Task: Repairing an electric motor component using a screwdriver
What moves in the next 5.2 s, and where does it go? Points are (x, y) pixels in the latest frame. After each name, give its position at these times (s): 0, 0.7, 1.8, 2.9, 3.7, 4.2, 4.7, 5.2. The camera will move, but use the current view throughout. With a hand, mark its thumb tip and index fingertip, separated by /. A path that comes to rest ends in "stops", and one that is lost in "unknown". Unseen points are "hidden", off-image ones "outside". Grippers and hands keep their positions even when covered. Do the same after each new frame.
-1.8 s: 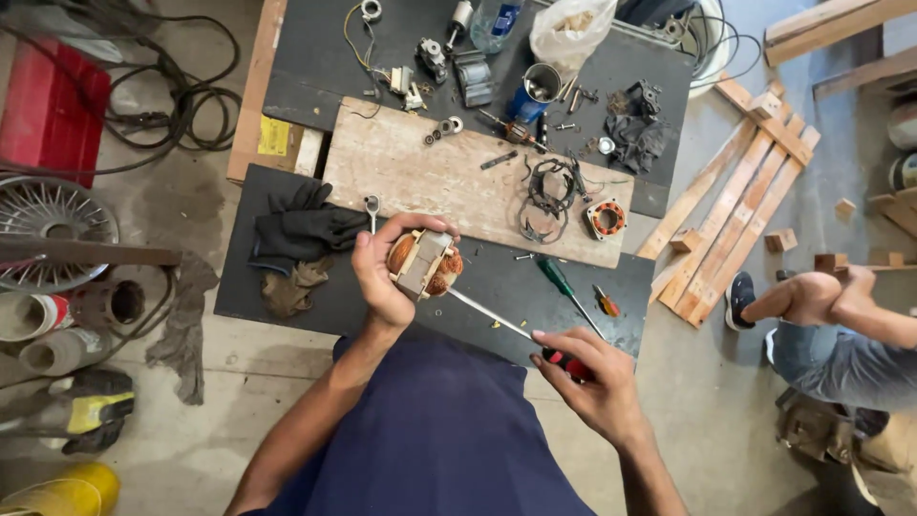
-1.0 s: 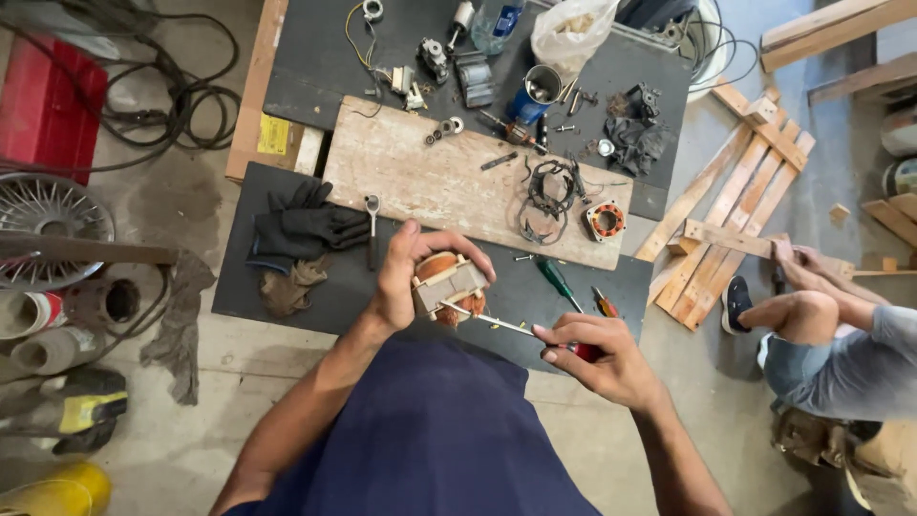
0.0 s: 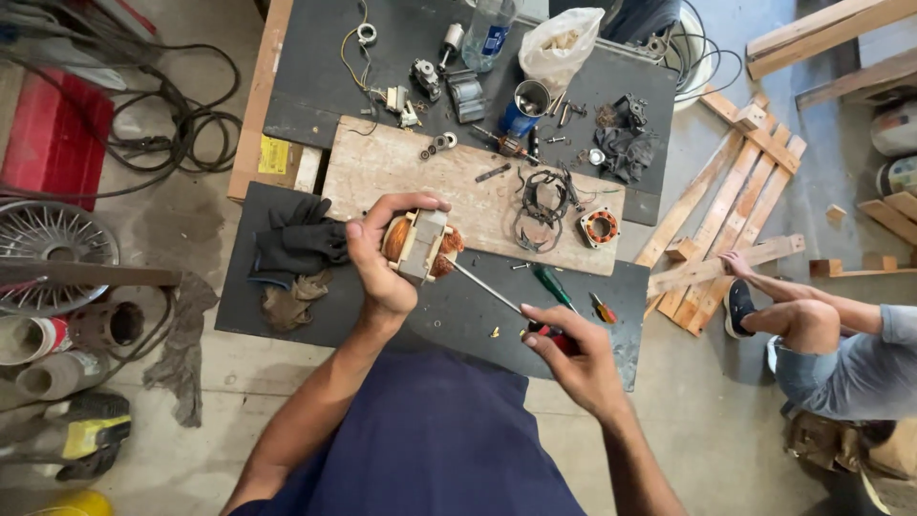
copper-wound motor stator: (421, 245) (459, 282) (469, 287) (435, 220) (435, 239) (436, 243) (460, 268) (417, 274)
long red-handled screwdriver: (516, 310) (545, 292) (612, 339) (499, 320) (559, 306) (554, 305) (551, 290) (584, 300)
left hand: (348, 223)/(433, 207) (435, 213)/(502, 263) (435, 246)/(491, 259) (356, 222)/(432, 179) (358, 213)/(459, 204) (387, 216)/(452, 207) (464, 260)/(477, 244) (396, 230)/(431, 249)
right hand: (524, 338)/(522, 311) (566, 305)/(556, 298) (645, 371)/(628, 335) (492, 360)/(505, 329) (606, 327)/(573, 320) (597, 348)/(564, 309) (598, 308)/(551, 282) (608, 330)/(587, 303)

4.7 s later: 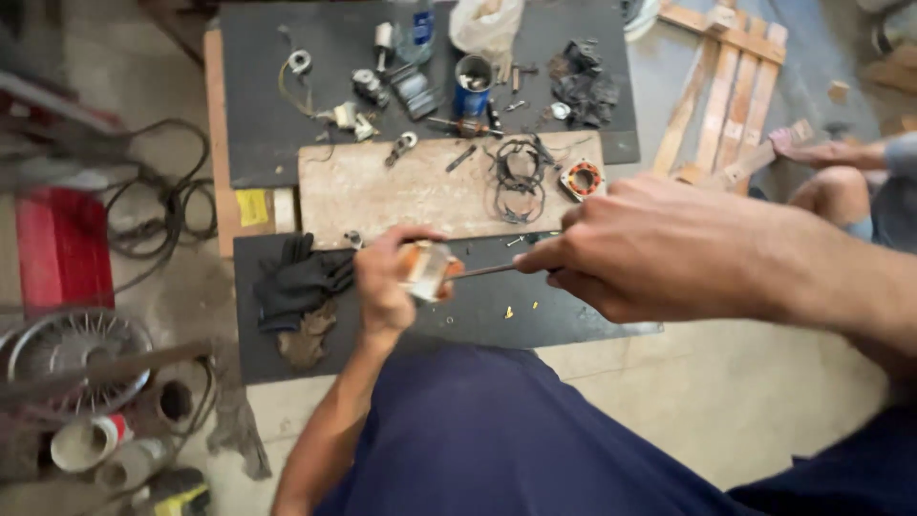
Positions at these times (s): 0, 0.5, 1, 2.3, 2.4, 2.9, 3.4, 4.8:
copper-wound motor stator: (428, 269) (404, 283) (430, 305) (414, 304) (414, 305) (412, 300) (420, 314) (421, 320)
long red-handled screwdriver: (513, 267) (564, 261) (549, 322) (449, 308) (450, 301) (442, 311) (425, 343) (432, 345)
left hand: (427, 261)/(440, 240) (370, 248)/(410, 255) (450, 319)/(419, 288) (388, 289)/(397, 295) (386, 289)/(397, 296) (387, 287)/(397, 294) (396, 296)/(402, 298) (404, 298)/(406, 301)
right hand: (561, 270)/(513, 258) (593, 284)/(569, 263) (563, 336)/(552, 323) (467, 314)/(460, 316) (463, 302)/(457, 310) (452, 322)/(448, 321) (421, 369)/(425, 355) (422, 369)/(431, 352)

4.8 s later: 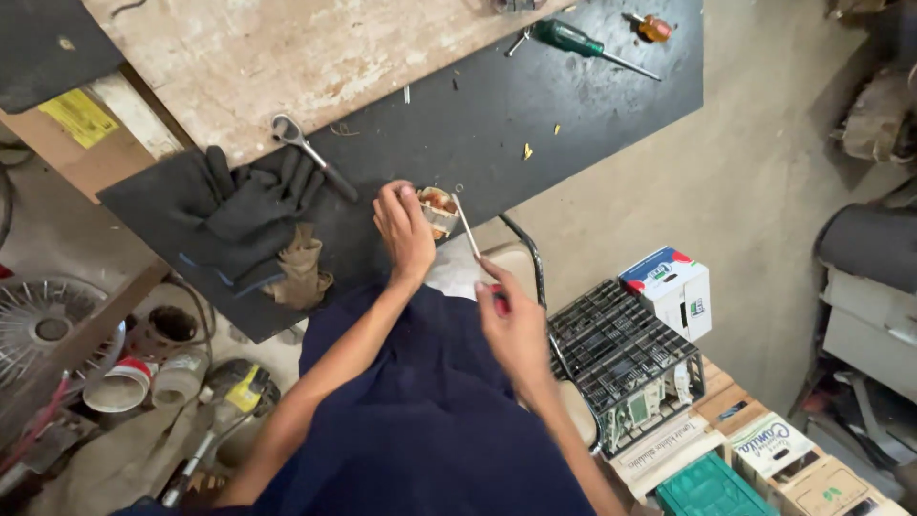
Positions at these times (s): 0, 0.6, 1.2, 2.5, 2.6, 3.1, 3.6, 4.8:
long red-handled screwdriver: (477, 254) (492, 241) (462, 254) (489, 262) (488, 258) (473, 255) (458, 231) (464, 239)
left hand: (405, 190)/(407, 189) (443, 229)/(412, 201) (446, 229)/(414, 205) (445, 231)/(410, 208) stops
right hand: (478, 289)/(477, 261) (505, 264)/(494, 251) (462, 297)/(459, 269) (494, 288)/(487, 266) (492, 287)/(485, 265) (475, 288)/(468, 266) (457, 265)/(454, 241) (463, 274)/(462, 248)

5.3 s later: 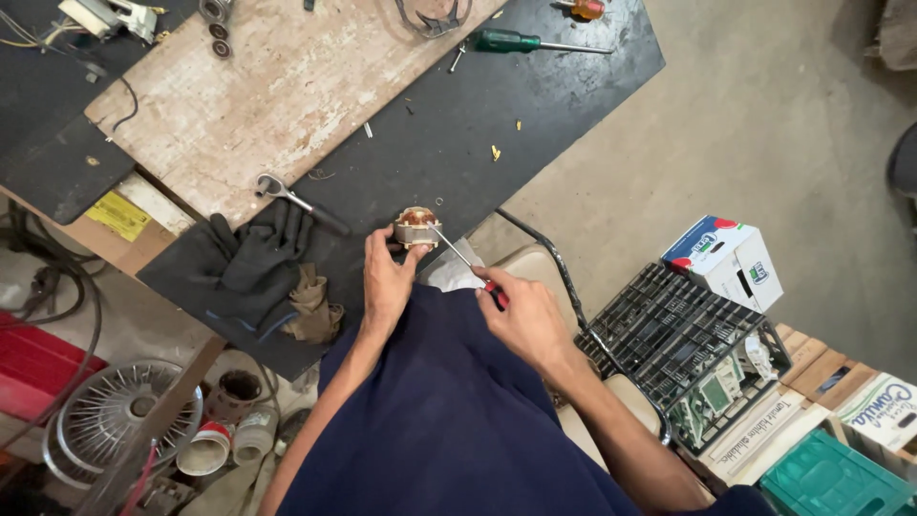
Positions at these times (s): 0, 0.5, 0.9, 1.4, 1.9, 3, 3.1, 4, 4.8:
long red-handled screwdriver: (471, 267) (464, 266) (459, 269) (432, 252) (454, 272) (438, 257) (459, 274) (427, 252) (430, 257)
right hand: (479, 297)/(472, 278) (470, 280)/(461, 269) (464, 285)/(456, 275) (437, 282)/(432, 267) (463, 299)/(457, 287) (447, 288)/(442, 269) (464, 295)/(458, 276) (435, 284)/(426, 264) (438, 288)/(429, 265)

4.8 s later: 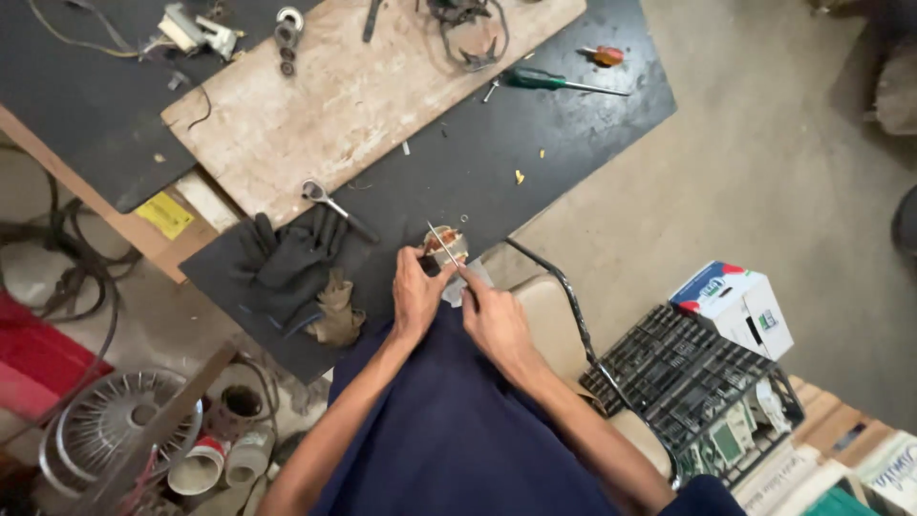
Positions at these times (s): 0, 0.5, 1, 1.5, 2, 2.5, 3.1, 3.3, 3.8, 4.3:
long red-handled screwdriver: (457, 264) (489, 280) (500, 240) (440, 177) (452, 223) (424, 193) (402, 185) (408, 189) (437, 131) (451, 193)
right hand: (463, 293)/(455, 272) (497, 308)/(492, 288) (512, 260)/(500, 238) (411, 169)/(416, 157) (474, 212)/(475, 235) (413, 131)/(426, 156) (349, 119)/(372, 140) (357, 133)/(374, 147) (482, 66)/(465, 91) (614, 39)/(600, 19)

